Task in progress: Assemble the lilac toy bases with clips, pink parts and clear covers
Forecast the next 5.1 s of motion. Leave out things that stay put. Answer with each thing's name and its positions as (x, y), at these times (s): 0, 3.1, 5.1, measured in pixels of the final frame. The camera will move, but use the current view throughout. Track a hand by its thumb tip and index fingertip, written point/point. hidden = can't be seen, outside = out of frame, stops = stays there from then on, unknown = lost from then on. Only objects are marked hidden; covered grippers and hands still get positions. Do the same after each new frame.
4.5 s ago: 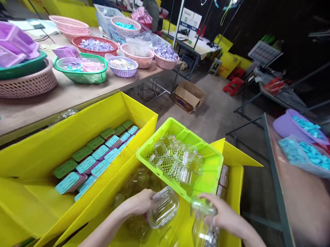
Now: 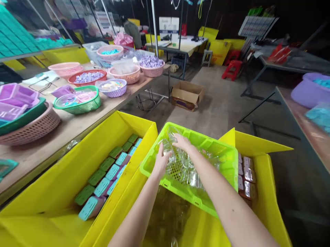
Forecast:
right hand: (174, 142)/(174, 136) (208, 168)/(213, 162) unknown

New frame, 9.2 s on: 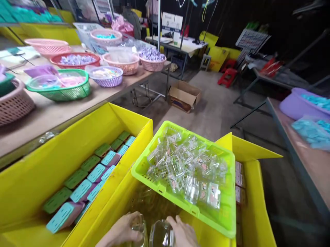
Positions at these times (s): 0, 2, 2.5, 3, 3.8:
clear plastic cover: hidden hidden hidden (143, 214) (148, 159)

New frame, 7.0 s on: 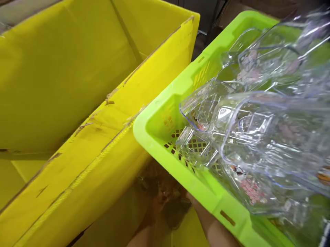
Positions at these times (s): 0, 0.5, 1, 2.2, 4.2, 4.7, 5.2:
lime green plastic basket: (253, 134) (253, 134) (253, 134) (226, 144) (260, 150) stops

